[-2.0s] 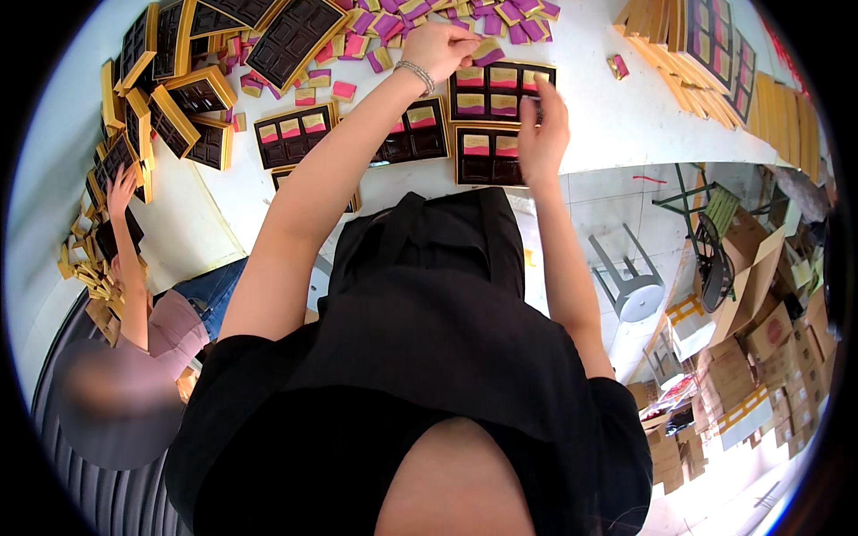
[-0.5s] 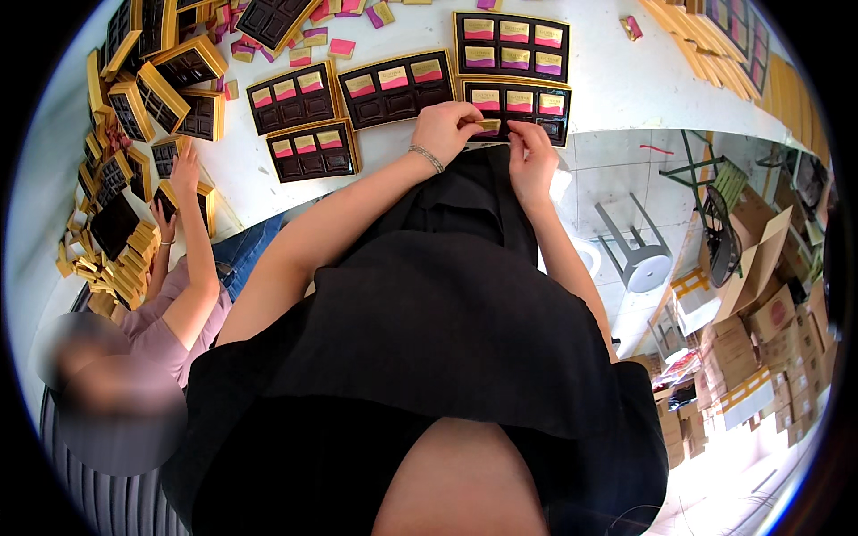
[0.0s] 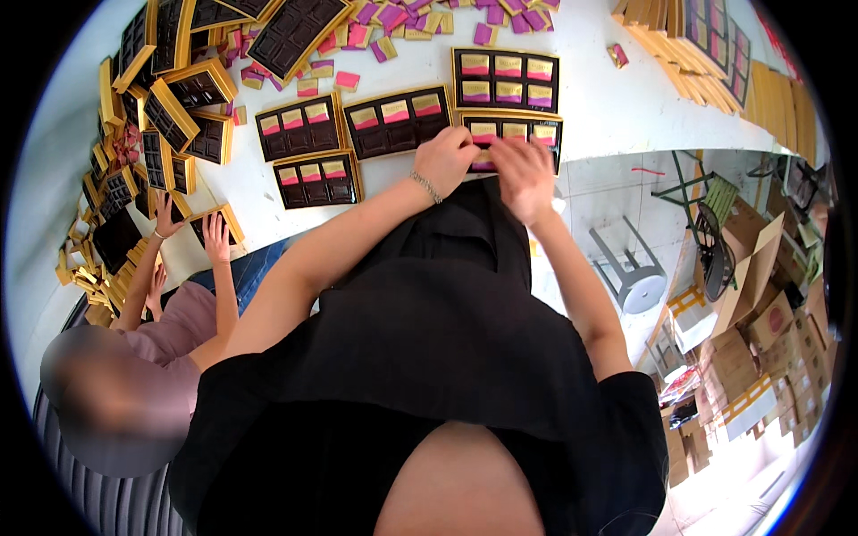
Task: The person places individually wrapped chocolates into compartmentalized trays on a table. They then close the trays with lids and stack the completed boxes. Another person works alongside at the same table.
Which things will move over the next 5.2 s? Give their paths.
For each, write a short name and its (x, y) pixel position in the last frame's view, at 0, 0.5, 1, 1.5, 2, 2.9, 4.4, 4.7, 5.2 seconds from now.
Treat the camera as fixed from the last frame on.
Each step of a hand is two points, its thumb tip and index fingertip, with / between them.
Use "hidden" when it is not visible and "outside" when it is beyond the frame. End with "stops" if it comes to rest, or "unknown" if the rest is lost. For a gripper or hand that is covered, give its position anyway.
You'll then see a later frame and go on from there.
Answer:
purple and gold wrapped chocolate: hidden hidden (520, 130) (517, 159) (515, 157) stops
purple and gold wrapped chocolate: hidden (547, 7) (557, 150) (544, 161) (542, 158) hidden (541, 156) stops
purple and gold wrapped chocolate: hidden hidden hidden hidden hidden hidden (522, 25) (522, 25) (464, 62)
left hand: (476, 154)/(473, 152) (504, 37)/(472, 21) (515, 127)/(524, 113) (514, 148)/(526, 145) (497, 173)/(518, 161) (440, 155)/(451, 137) (427, 148)/(439, 130) (428, 147)/(440, 129) (397, 64)/(403, 46)
right hand: (510, 159)/(501, 139) (539, 17)/(544, 8) (558, 150)/(565, 137) (542, 155)/(556, 164) (541, 154)/(562, 164) (492, 80)/(495, 78) (519, 21)/(532, 15) (516, 28)/(540, 16) (486, 54)/(442, 37)

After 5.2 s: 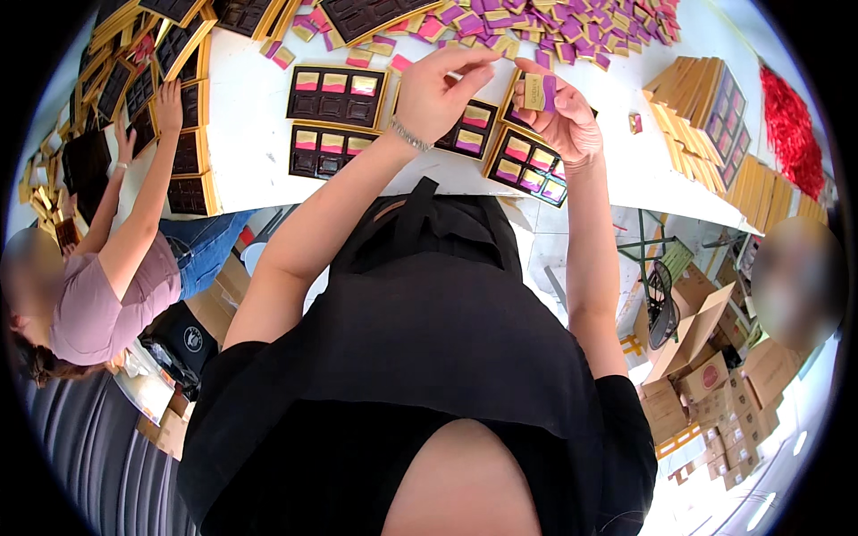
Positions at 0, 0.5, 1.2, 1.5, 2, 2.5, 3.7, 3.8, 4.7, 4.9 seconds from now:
purple and gold wrapped chocolate: (539, 92) (418, 121) (410, 128) (410, 128) (410, 128) (410, 128) (410, 128) (410, 128) hidden hidden
purple and gold wrapped chocolate: hidden hidden (545, 52) (485, 95) (437, 130) stops
purple and gold wrapped chocolate: hidden hidden hidden hidden hidden (554, 58) (361, 113) stops
purple and gold wrapped chocolate: hidden hidden hidden hidden hidden hidden (503, 44) (503, 44) (501, 49) (519, 56)
left hand: (484, 71)/(494, 58) (423, 117)/(429, 117) (391, 149)/(412, 131) (415, 134)/(423, 114) (429, 132)/(437, 123) (424, 153)/(443, 139) (366, 112)/(362, 106) (365, 111)/(361, 107) (445, 59)/(446, 44) (455, 45)/(455, 39)
right hand: (563, 94)/(523, 63) (558, 72)/(558, 64) (534, 57)/(545, 53) (487, 96)/(482, 82) (495, 102)/(501, 100) (552, 62)/(557, 56) (502, 51)/(515, 34) (496, 54)/(510, 34) (500, 55)/(516, 37) (508, 61)/(530, 45)

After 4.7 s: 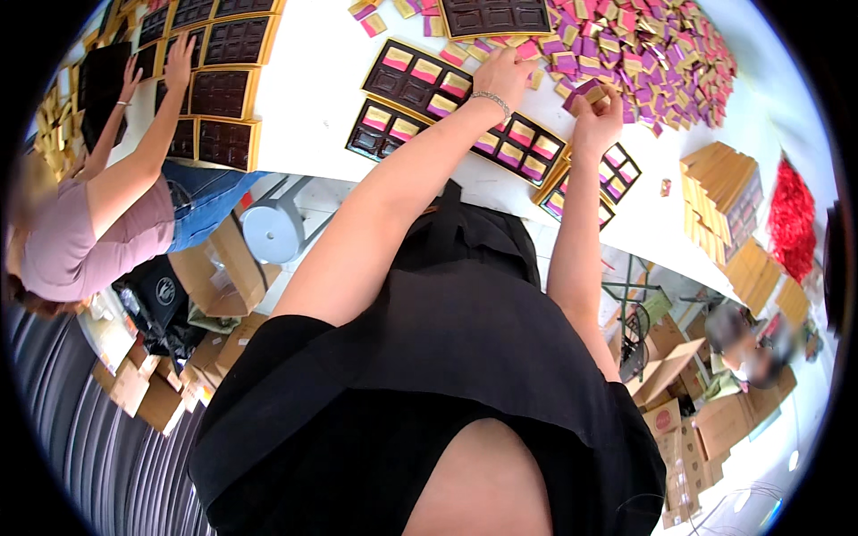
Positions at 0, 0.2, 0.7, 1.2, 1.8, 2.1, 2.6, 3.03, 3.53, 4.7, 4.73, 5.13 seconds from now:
purple and gold wrapped chocolate: hidden (534, 47) (392, 77) stops
purple and gold wrapped chocolate: (585, 95) (600, 108) (418, 73) (414, 92) stops
purple and gold wrapped chocolate: hidden hidden hidden (438, 65) (375, 140) stops
purple and gold wrapped chocolate: hidden hidden hidden hidden hidden hidden (570, 80) (495, 112) (423, 144) (400, 151) stops
purple and gold wrapped chocolate: hidden hidden hidden hidden hidden hidden hidden hidden hidden (563, 73) (557, 74) (438, 166)
left hand: (527, 83)/(533, 70) (540, 74)/(540, 67) (386, 68)/(384, 66) (406, 98)/(399, 75) (360, 135)/(348, 122) (377, 139)/(359, 122) (367, 140)/(354, 124) (374, 132)/(363, 123) (415, 138)/(382, 112) (404, 150)/(355, 126) stops
right hand: (579, 99)/(598, 87) (587, 107)/(608, 99) (429, 84)/(422, 58) (440, 67)/(435, 58) (394, 135)/(391, 126) (519, 99)/(518, 95) (560, 92)/(580, 79) (495, 104)/(499, 104) (419, 142)/(427, 151) (572, 71)/(566, 68) (565, 73)/(560, 70) (443, 169)/(447, 170)

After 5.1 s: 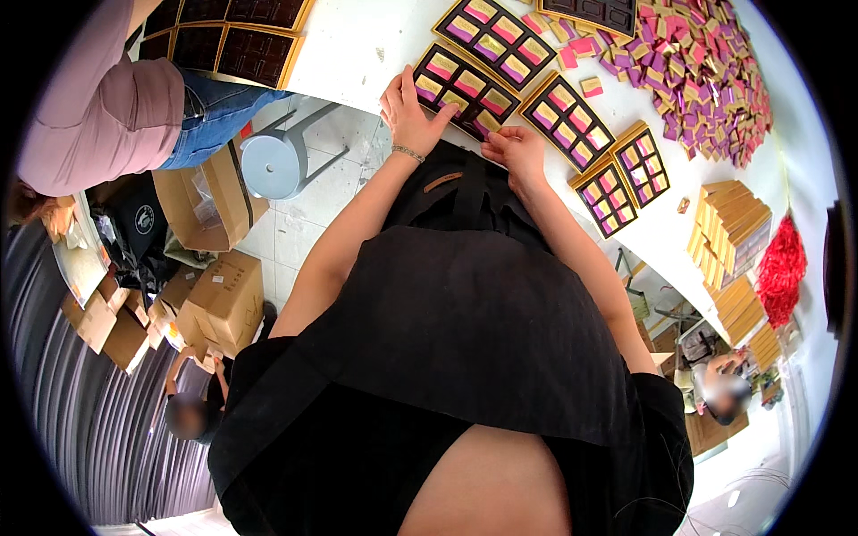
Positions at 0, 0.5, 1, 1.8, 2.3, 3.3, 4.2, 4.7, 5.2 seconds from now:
black and gold chocolate tray: (464, 92) (463, 94) (459, 92) (408, 77) (412, 65) (413, 89) (423, 90) (435, 102) (388, 64)
clear plastic lid: hidden hidden hidden hidden (446, 222) (413, 89) (425, 89) (436, 100) (389, 61)
clear plastic lid: hidden hidden hidden hidden hidden hidden hidden (457, 300) (433, 312)
left hand: (455, 107)/(406, 69) (428, 92)/(413, 68) (425, 85)/(406, 66) (375, 66)/(377, 38) (378, 58)/(380, 25) (387, 47)/(392, 39) (401, 49)/(401, 36) (417, 85)/(446, 74) (386, 80)/(412, 52)
right hand: (490, 130)/(493, 133) (483, 124)/(500, 135) (475, 124)/(491, 133) (453, 191)/(451, 195) (434, 213)/(440, 221) (423, 134)/(451, 81) (399, 114)/(445, 71) (452, 275)/(465, 299) (427, 313)/(441, 314)

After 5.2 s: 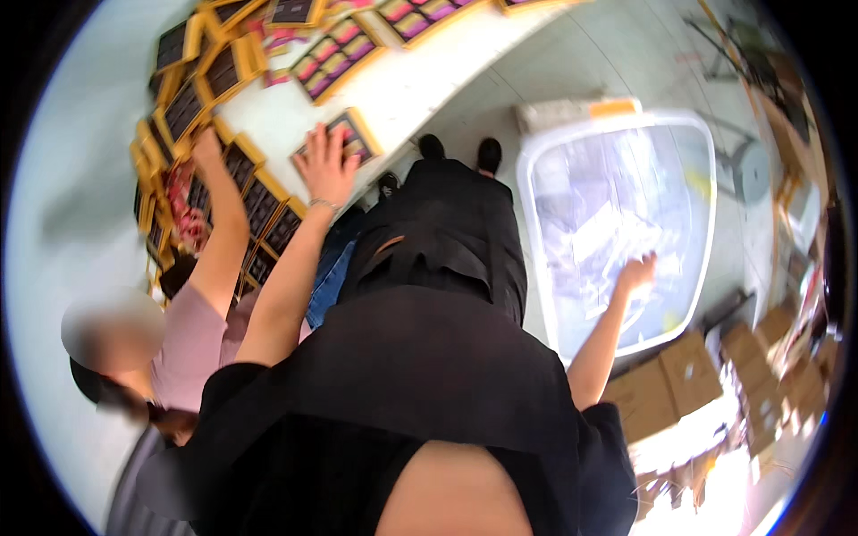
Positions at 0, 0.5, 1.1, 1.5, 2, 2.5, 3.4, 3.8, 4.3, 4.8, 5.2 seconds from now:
black and gold chocolate tray: (335, 147) (336, 106) stops
black and gold chocolate tray: (337, 58) (337, 58) (334, 79) (349, 72) (355, 68) (343, 157) (316, 99) (326, 100) stops
black and gold chocolate tray: (422, 8) (422, 8) (422, 8) (422, 8) (422, 8) (422, 8) (422, 8) (422, 8) (422, 8) (435, 25) (440, 31)
clear plastic lid: (637, 255) (505, 236) (343, 79) (358, 72) (363, 67) (351, 158) (312, 97) (329, 99) stops
clear plastic lid: hidden hidden hidden hidden hidden hidden (647, 249) (602, 211) (498, 21) (440, 29) (443, 34)
left hand: (356, 154)/(336, 126) (355, 85)/(320, 49) (306, 99)/(298, 84) (313, 84)/(310, 77) (315, 78)/(295, 78) (323, 169)/(304, 163) (292, 76)/(270, 54) (557, 166)/(565, 119) (427, 42)/outside (388, 49)/(363, 13) (397, 37)/(388, 34)
right hand: (638, 262)/(651, 249) (523, 281)/(514, 231) (364, 99)/(334, 62) (364, 102)/(333, 65) (356, 102)/(317, 67) (334, 181)/(303, 143) (635, 257)/(653, 253) (621, 248)/(630, 196) (521, 73)/outside (469, 61)/outside (465, 62)/outside

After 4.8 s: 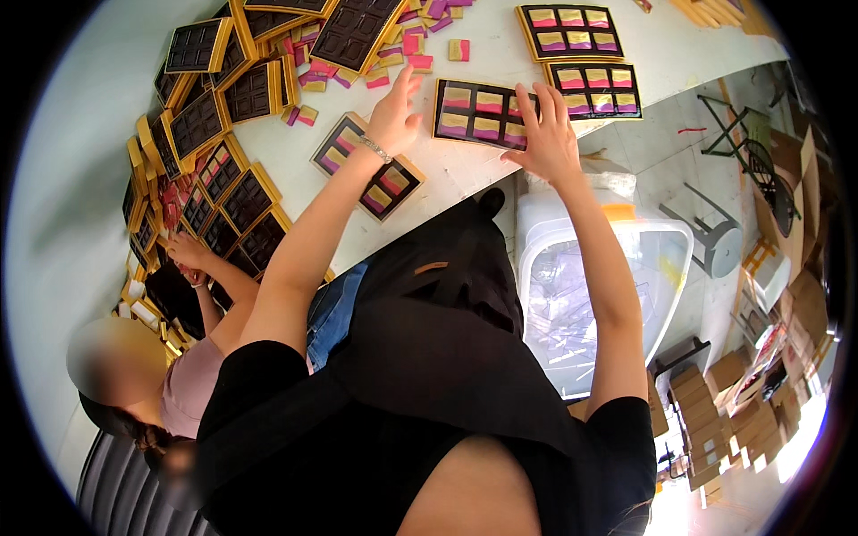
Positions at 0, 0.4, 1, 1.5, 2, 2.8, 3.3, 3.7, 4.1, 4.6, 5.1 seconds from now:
black and gold chocolate tray: (487, 115) (485, 115) (366, 158) (351, 164) stops
black and gold chocolate tray: (594, 91) (594, 91) (594, 91) (594, 91) (594, 91) (594, 91) (563, 97) (558, 93) (485, 112) (480, 144) (455, 129)
clear plastic lid: (487, 114) (486, 114) (365, 157) (345, 161) (351, 170) stops
clear plastic lid: hidden hidden hidden (601, 305) (591, 319) (611, 82) (566, 94) (559, 94) (476, 107) (474, 140) (453, 128)
clear plastic lid: hidden hidden hidden hidden hidden hidden hidden hidden (620, 299) (642, 313) (582, 73)
left hand: (430, 119)/(413, 71) (441, 108)/(429, 96) (330, 137)/(324, 113) (326, 136)/(321, 110) (541, 250)/(564, 215) (533, 73)/(521, 73) (517, 69)/(508, 59) (507, 76)/(499, 49) (485, 119)/(500, 79) (508, 160)/(514, 113) (582, 53)/(584, 40)
right hand: (506, 155)/(516, 87) (501, 154)/(502, 87) (373, 206)/(402, 137) (576, 291)/(595, 295) (578, 313)/(576, 311) (623, 127)/(632, 59) (568, 136)/(580, 72) (548, 128)/(576, 73) (615, 279)/(637, 297) (633, 315)/(646, 306) (587, 122)/(611, 49)

